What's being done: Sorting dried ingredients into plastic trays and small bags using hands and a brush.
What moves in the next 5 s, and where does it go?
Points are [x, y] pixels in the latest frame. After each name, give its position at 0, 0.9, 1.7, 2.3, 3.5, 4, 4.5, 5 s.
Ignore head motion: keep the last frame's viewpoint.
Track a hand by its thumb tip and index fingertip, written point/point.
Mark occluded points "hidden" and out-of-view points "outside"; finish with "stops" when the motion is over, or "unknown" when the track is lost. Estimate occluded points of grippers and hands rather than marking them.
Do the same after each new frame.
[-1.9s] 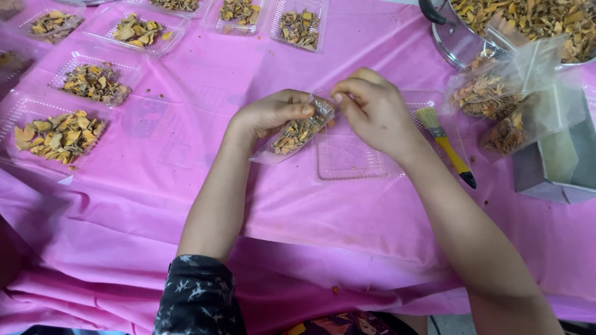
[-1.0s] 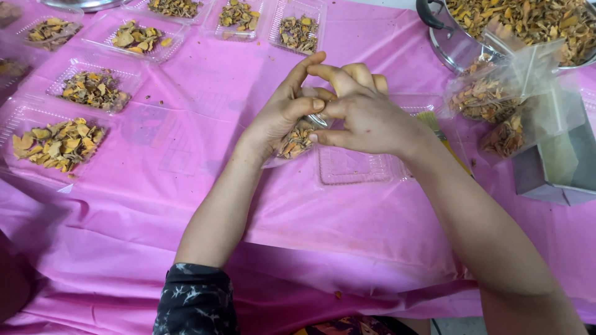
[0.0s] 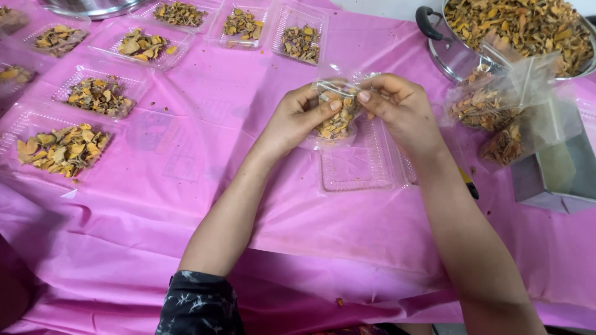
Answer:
small zip bag of dried slices: [336, 114] [333, 122] [328, 116] [326, 111] [337, 114] [343, 117] [339, 127] [341, 122]
left hand: [346, 101]/[351, 86] [335, 99]/[343, 100] [337, 97]/[334, 90] [327, 85]/[325, 81] [332, 94]/[337, 84] [328, 99]/[337, 90] [331, 102]/[336, 99] [327, 97]/[336, 99]
right hand: [358, 96]/[355, 85] [363, 96]/[350, 95] [338, 102]/[339, 91] [344, 92]/[342, 87] [341, 95]/[342, 89] [348, 92]/[350, 84] [337, 101]/[339, 97] [346, 89]/[345, 87]

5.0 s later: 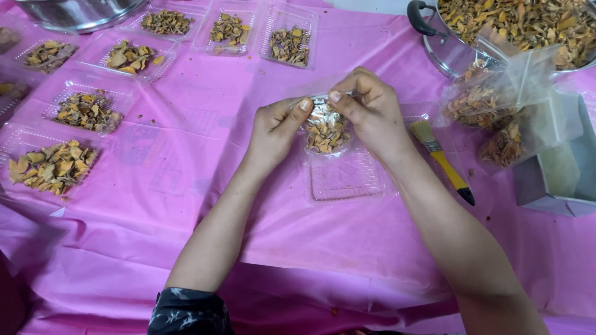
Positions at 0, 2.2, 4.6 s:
left hand: [309, 103]/[319, 104] [317, 129]/[299, 106] [270, 106]/[268, 94]
right hand: [328, 94]/[327, 92] [583, 80]/[562, 60] outside

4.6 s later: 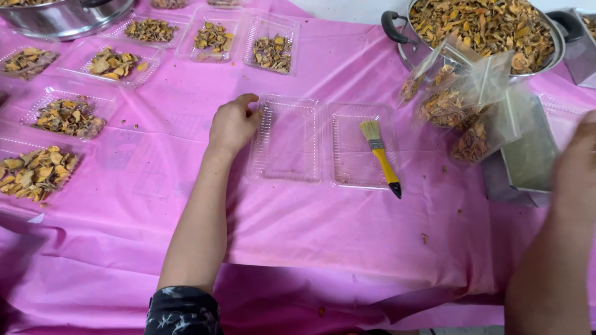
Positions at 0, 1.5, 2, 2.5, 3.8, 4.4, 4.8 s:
empty clear clamshell tray: [324, 143] [324, 143] [342, 133] [332, 145] [351, 54] [315, 15] [313, 41]
clear clamshell tray with dried slices: [242, 41] [242, 41] [242, 41] [242, 41] [232, 88] [269, 133] [330, 147]
yellow-handled brush: [381, 156] [410, 144] [434, 133] [391, 238] [363, 82] [340, 46] [372, 72]
left hand: [258, 110]/[255, 99] [268, 117]/[257, 95] [291, 128]/[291, 108] [263, 100]/[259, 92] [227, 123]/[229, 113] [270, 172]/[272, 165] [334, 183]/[329, 180]
right hand: [584, 118]/[591, 133] [400, 160]/[402, 153] [414, 152]/[413, 147] [367, 213]/[387, 202] [360, 95]/[371, 77] [345, 53]/[345, 31] [374, 80]/[380, 57]

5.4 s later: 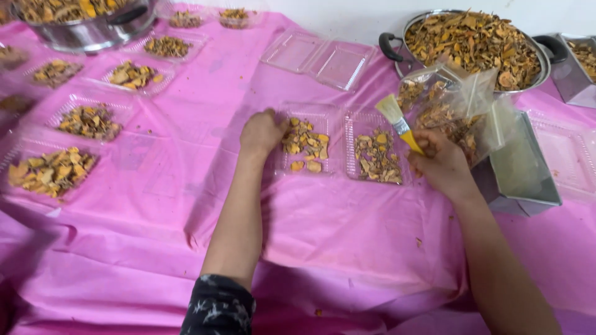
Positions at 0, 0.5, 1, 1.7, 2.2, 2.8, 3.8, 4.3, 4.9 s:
yellow-handled brush: [406, 133] [365, 136] [314, 113] [327, 123] [328, 118] [415, 92] [417, 124] [420, 129] [403, 148]
left hand: [287, 124]/[275, 118] [290, 128]/[281, 130] stops
right hand: [411, 160]/[411, 136] [387, 134]/[385, 111] [329, 109]/[322, 100] [341, 107]/[333, 101] [335, 110]/[330, 103] [423, 60]/[427, 63] [435, 110]/[434, 114] [431, 126]/[435, 124] [430, 130]/[421, 134]

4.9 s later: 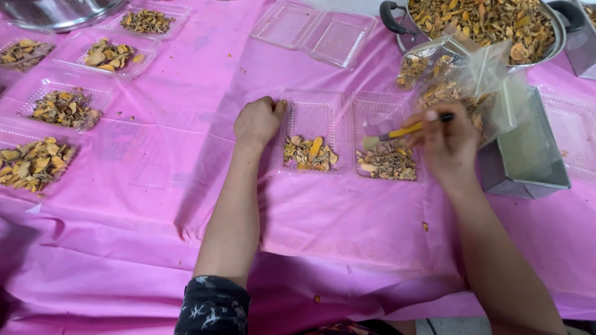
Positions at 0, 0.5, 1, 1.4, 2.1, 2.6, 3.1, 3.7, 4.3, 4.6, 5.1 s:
yellow-handled brush: [406, 130] [422, 132] [431, 130] [416, 120] [398, 85] [437, 90] [374, 130] [404, 105] [416, 103] [383, 92] [341, 111]
long yellow dried slice: [317, 146] [317, 146] [317, 146] [317, 146] [317, 146] [319, 161] [324, 107] [307, 113] [299, 118] stops
small pale dried slice: hidden hidden hidden hidden hidden hidden hidden hidden hidden [313, 124] [305, 95]
left hand: [284, 103]/[277, 112] [284, 102]/[275, 114] [284, 102]/[277, 116] [286, 106]/[276, 118] [295, 129]/[302, 132] [326, 152]/[318, 154] [324, 103]/[325, 95] [310, 116]/[306, 112] [292, 152]/[290, 149] [311, 125]/[313, 126] [304, 92]/[304, 91]
right hand: [436, 110]/[426, 114] [438, 110]/[436, 114] [455, 115]/[456, 115] [440, 116]/[438, 112] [404, 44]/[409, 54] [475, 36]/[471, 45] [375, 70]/[379, 71] [438, 46]/[433, 57] [446, 49]/[455, 55] [401, 51]/[424, 51] [344, 78]/[349, 76]

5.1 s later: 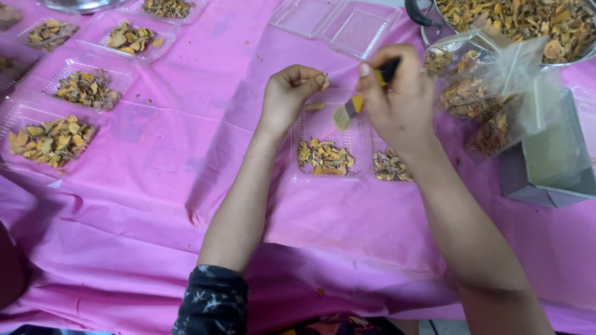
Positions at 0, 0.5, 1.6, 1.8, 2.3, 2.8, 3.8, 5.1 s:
yellow-handled brush: [361, 98] [402, 75] [408, 99] [381, 118] [389, 117] [395, 114] [393, 112] [406, 112]
narrow orange dried slice: hidden hidden [336, 99] [332, 90] [326, 115] [326, 115] hidden hidden
small orange dried slice: hidden hidden hidden hidden hidden [332, 103] [345, 108] hidden
left hand: [323, 79]/[324, 77] [330, 116]/[325, 110] [335, 91]/[337, 97] [329, 81]/[334, 81] [318, 133]/[316, 127] [331, 109]/[335, 101] [343, 103]/[353, 108] [345, 145]/[345, 143]
right hand: [367, 63]/[373, 61] [420, 38]/[438, 37] [453, 103]/[461, 94] [405, 110]/[414, 105] [415, 111]/[418, 107] [435, 119]/[436, 110] [432, 120]/[432, 110] [439, 106]/[441, 101]

